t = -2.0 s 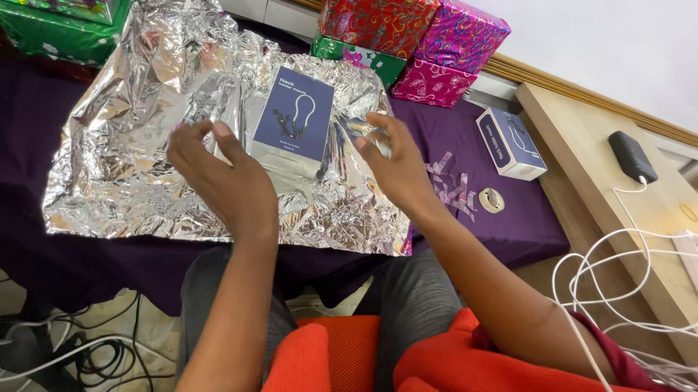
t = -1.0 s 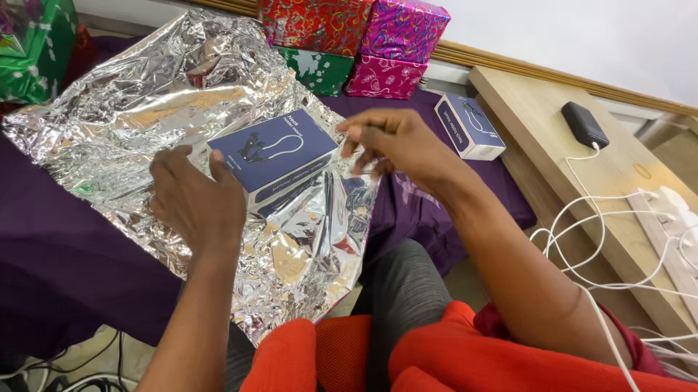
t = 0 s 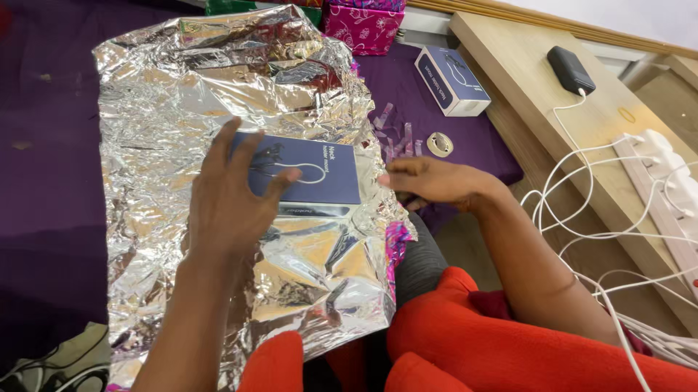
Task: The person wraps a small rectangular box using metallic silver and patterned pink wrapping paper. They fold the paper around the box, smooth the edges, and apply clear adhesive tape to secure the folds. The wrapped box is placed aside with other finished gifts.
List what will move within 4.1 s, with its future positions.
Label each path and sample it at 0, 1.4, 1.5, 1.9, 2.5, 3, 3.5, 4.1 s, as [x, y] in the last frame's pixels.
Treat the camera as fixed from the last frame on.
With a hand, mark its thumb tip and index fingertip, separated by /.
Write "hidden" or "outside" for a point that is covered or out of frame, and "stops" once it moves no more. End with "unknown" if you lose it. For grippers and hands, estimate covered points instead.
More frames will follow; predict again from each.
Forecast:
blue and white product box: [300, 174] [271, 130] [271, 130] [275, 130] [283, 122] [286, 129] [288, 136] [285, 147]
silver and pink wrapping paper: [251, 191] [277, 190] [277, 190] [277, 190] [282, 179] [277, 190] [279, 190] [273, 202]
left hand: [293, 177]/[256, 137] [259, 165]/[217, 140] [258, 166]/[218, 141] [250, 170]/[221, 138] [320, 153]/[273, 82] [322, 149]/[291, 111] [327, 159]/[298, 119] [260, 148]/[263, 122]
right hand: [381, 175]/[377, 176] [320, 164]/[329, 111] [319, 164]/[328, 111] [326, 162]/[331, 108] [351, 68]/[358, 45] [362, 88]/[360, 85] [303, 116]/[302, 61] [305, 155]/[303, 132]

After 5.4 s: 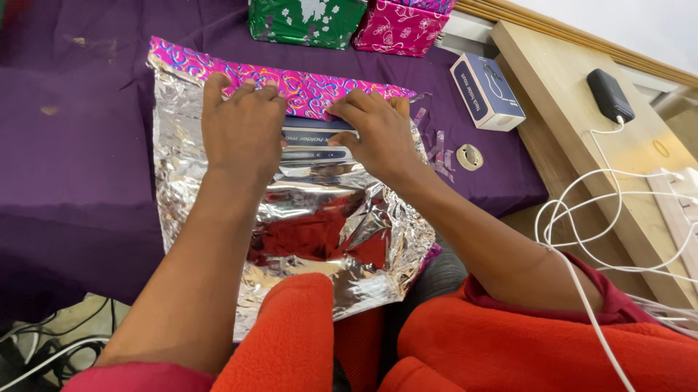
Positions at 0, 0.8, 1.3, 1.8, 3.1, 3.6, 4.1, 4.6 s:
silver and pink wrapping paper: [294, 180] [296, 178] [301, 177] [303, 164] [304, 166] [304, 163] [298, 158] [299, 158]
left hand: [275, 136]/[277, 105] [285, 134]/[282, 117] [289, 132]/[287, 113] [291, 118]/[292, 98] [274, 134]/[284, 110] [286, 137]/[290, 109] [304, 136]/[300, 116] [276, 127]/[286, 119]
right hand: [333, 144]/[330, 111] [342, 140]/[335, 107] [343, 134]/[340, 112] [349, 122]/[344, 109] [353, 140]/[346, 119] [360, 143]/[350, 120] [348, 157]/[340, 137] [397, 112]/[396, 125]

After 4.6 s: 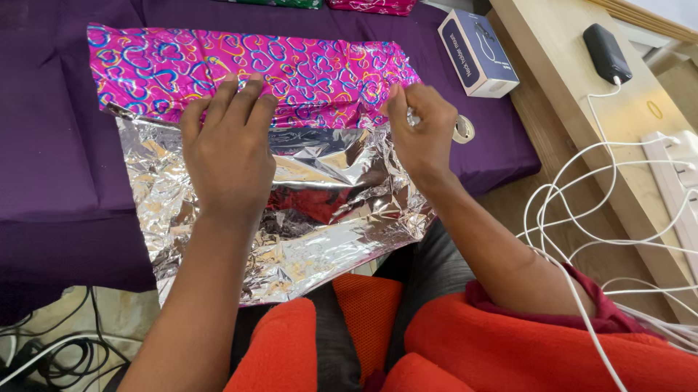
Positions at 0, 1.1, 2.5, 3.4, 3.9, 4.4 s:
blue and white product box: hidden hidden [302, 42] [295, 82] [295, 94] [305, 81]
silver and pink wrapping paper: [278, 152] [282, 146] [287, 132] [293, 171] [283, 177] [281, 172]
left hand: [253, 114]/[264, 105] [256, 122]/[282, 67] [269, 58]/[291, 27] [272, 71]/[282, 42] [256, 73]/[269, 44] [268, 65]/[277, 33]
right hand: [386, 93]/[385, 107] [323, 129]/[319, 82] [338, 58]/[319, 30] [350, 65]/[345, 50] [384, 67]/[379, 58] [352, 91]/[365, 32]

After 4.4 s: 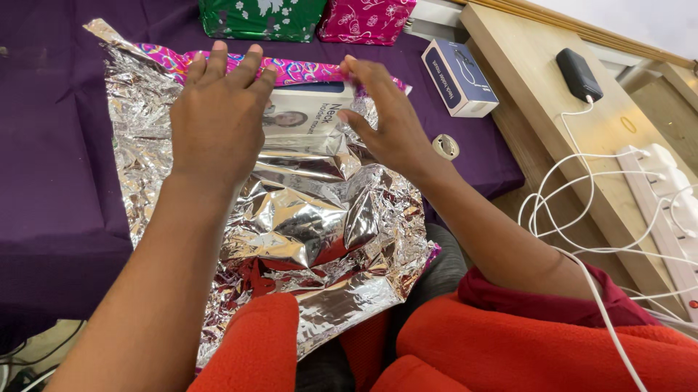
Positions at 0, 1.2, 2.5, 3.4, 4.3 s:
blue and white product box: [297, 109] [291, 106] [250, 95] stops
silver and pink wrapping paper: [278, 191] [284, 193] [253, 197] stops
roll of clear tape: [445, 146] [445, 146] [440, 134] [475, 117] [327, 46]
left hand: [264, 96]/[272, 67] [248, 97]/[256, 67] [422, 163]/[404, 163] [424, 144]/[422, 135] [326, 32]/[310, 5]
right hand: [342, 115]/[350, 63] [345, 114]/[347, 72] [445, 152]/[450, 141] [465, 127]/[504, 93] [401, 59]/outside

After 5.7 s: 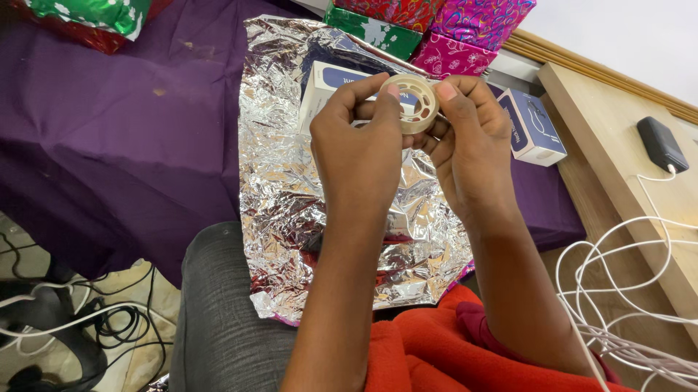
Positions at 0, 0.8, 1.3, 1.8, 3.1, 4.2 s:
roll of clear tape: [408, 103] [383, 104] [388, 115] [388, 121] [389, 142] [423, 158]
left hand: [391, 88]/[388, 80] [366, 97]/[361, 95] [370, 105]/[369, 102] [370, 113]/[371, 109] [379, 132]/[382, 125] [434, 135]/[420, 143]
right hand: [452, 86]/[440, 88] [418, 108]/[411, 99] [428, 106]/[402, 93] [427, 108]/[398, 102] [428, 140]/[413, 136] [453, 160]/[444, 149]

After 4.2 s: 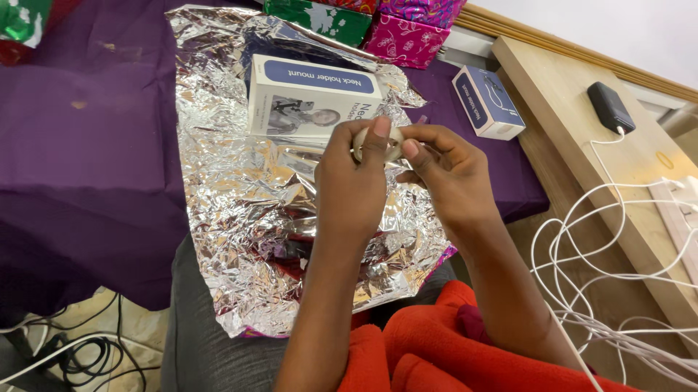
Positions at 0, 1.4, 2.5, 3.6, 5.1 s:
roll of clear tape: [380, 145] [361, 147] [372, 136] [384, 147] [384, 141]
left hand: [386, 120]/[375, 130] [346, 161]/[353, 137] [362, 149]/[360, 126] [368, 162]/[373, 131] [384, 161]/[380, 143]
right hand: [409, 144]/[401, 132] [386, 131]/[371, 133] [391, 126]/[373, 127] [404, 127]/[388, 139] [412, 129]/[398, 132]

